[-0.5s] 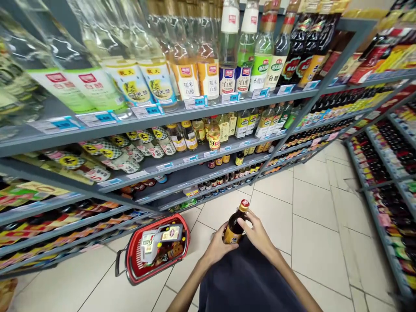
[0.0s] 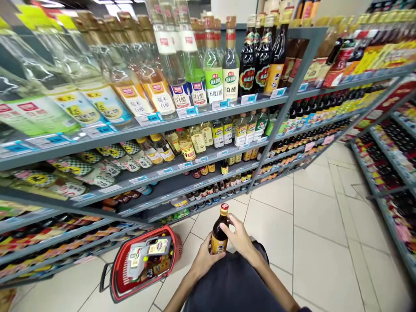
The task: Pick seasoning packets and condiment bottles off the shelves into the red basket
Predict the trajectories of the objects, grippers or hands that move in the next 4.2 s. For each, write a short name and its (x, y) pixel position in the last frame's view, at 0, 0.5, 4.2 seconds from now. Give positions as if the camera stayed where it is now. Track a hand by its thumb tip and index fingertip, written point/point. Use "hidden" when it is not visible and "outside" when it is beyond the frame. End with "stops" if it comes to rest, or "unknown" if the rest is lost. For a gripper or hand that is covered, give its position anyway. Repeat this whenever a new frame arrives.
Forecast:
dark bottle with orange label and red-topped cap: (220, 232) (259, 222) (315, 43)
left hand: (225, 251)/(220, 229) (280, 241)/(260, 222) (314, 18)/(307, 19)
right hand: (221, 222)/(219, 218) (265, 209)/(259, 207) outside

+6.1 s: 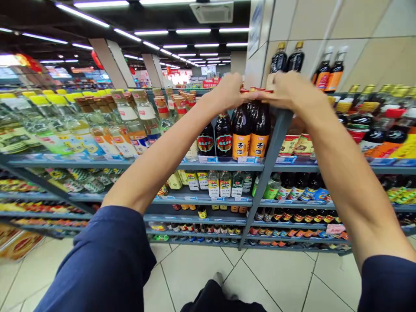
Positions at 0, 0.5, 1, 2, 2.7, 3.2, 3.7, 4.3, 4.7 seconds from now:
dark vinegar bottle with yellow label and tan cap: hidden hidden hidden hidden outside (33, 280) (91, 284) (118, 276) (168, 291)
left hand: (258, 90)/(247, 87) outside outside outside outside outside/(35, 279) (69, 286)/(90, 283) (100, 279)/(117, 278) (154, 304)/(168, 290)
right hand: (263, 116)/(267, 123) (191, 304)/(195, 309) (117, 274)/(120, 276) (73, 292)/(77, 290) outside (10, 292)/(31, 280) (79, 285)/(104, 269) (105, 278)/(130, 264) (166, 292)/(178, 275)

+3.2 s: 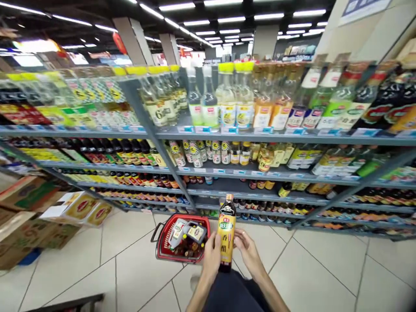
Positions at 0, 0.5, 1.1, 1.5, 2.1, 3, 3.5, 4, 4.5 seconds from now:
dark vinegar bottle with yellow label and tan cap: (226, 233) (276, 237) (294, 232) (360, 248) (364, 205) (332, 193) (332, 191) stops
left hand: (218, 233)/(223, 233) (269, 238)/(268, 239) (289, 234)/(287, 236) (353, 254)/(340, 247) (365, 217)/(349, 207) (332, 198)/(325, 194) (333, 196)/(325, 193) (332, 194)/(324, 192) (326, 196)/(321, 193)
right hand: (234, 238)/(230, 232) (278, 237)/(276, 228) (298, 233)/(296, 225) (356, 246)/(343, 236) (374, 211)/(365, 200) (341, 204)/(346, 195) (343, 227)/(341, 218) (337, 226)/(334, 219) (335, 215)/(329, 211)

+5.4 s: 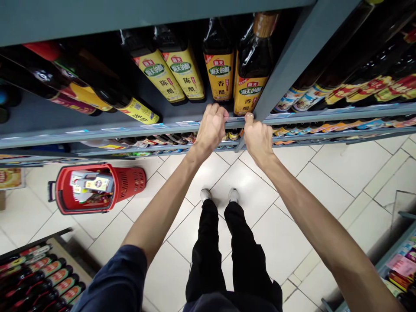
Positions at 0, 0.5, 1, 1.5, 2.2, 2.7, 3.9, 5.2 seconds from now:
amber bottle with yellow cap and red-yellow label: hidden hidden hidden hidden (41, 214) hidden hidden (52, 96)
left hand: (234, 115)/(228, 119) (199, 203)/(201, 199) (124, 258)/(129, 254) (98, 278)/(109, 275) (48, 277)/(73, 269) unknown
right hand: (248, 117)/(247, 115) (234, 213)/(234, 207) (147, 218)/(152, 222) (67, 200)/(72, 193) (50, 212)/(57, 208) unknown

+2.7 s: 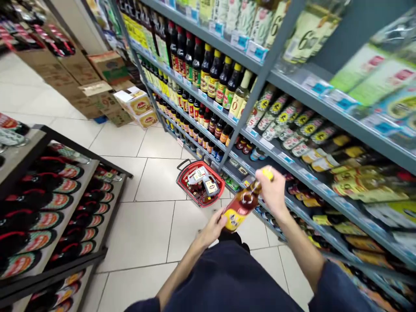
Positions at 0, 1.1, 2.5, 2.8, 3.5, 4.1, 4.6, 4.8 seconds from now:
amber bottle with yellow cap and red-yellow label: (242, 205) outside (313, 204) (311, 201) (310, 200) (312, 202) stops
left hand: (230, 217)/(233, 207) outside/(327, 299) unknown
right hand: (258, 173)/(262, 182) outside (306, 208)/(310, 205) (305, 207)/(308, 203) (310, 217)/(307, 218) (304, 208)/(308, 204) (308, 222)/(311, 217) (276, 257)/(274, 255)

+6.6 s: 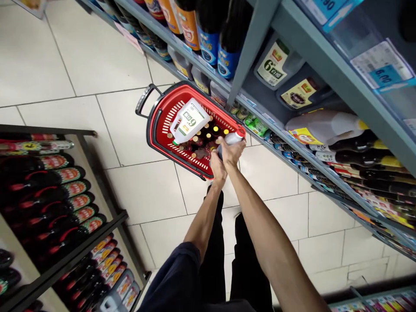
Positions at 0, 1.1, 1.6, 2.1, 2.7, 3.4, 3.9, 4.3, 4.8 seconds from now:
large jug of dark vinegar with red cap: (229, 146) hidden hidden hidden hidden (298, 200) (289, 121) (298, 112) (299, 106)

